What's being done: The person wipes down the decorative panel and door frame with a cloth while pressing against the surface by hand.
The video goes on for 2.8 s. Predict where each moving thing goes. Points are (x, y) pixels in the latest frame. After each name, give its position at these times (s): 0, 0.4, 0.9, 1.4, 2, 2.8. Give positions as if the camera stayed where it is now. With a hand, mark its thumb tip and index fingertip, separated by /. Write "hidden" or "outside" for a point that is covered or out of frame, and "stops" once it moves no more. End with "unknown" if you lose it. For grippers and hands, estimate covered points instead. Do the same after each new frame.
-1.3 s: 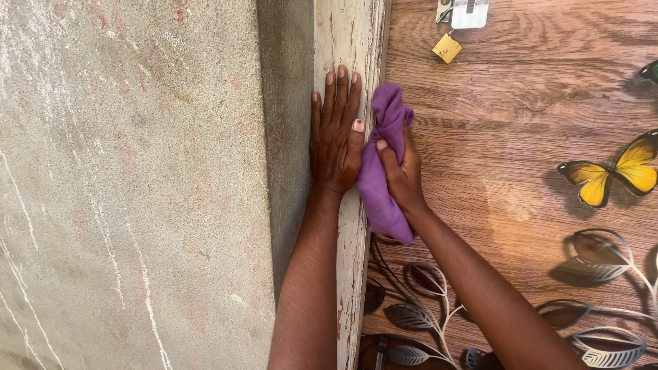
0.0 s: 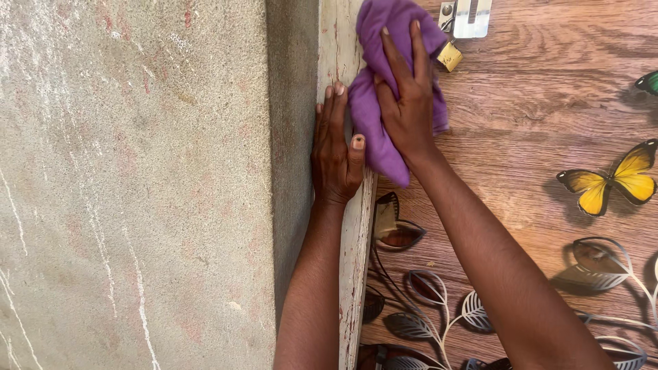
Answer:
purple cloth: (396, 87) (386, 93) (387, 71) (377, 108) (379, 191) (443, 126)
left hand: (356, 137)/(339, 92) (366, 148)/(336, 99) (361, 152)/(335, 106) (368, 162)/(339, 113) (365, 159)/(345, 113) (363, 151)/(346, 114)
right hand: (381, 79)/(387, 33) (339, 109)/(335, 73) (335, 84)/(330, 36) (349, 119)/(351, 76) (373, 184)/(383, 151) (399, 129)/(400, 92)

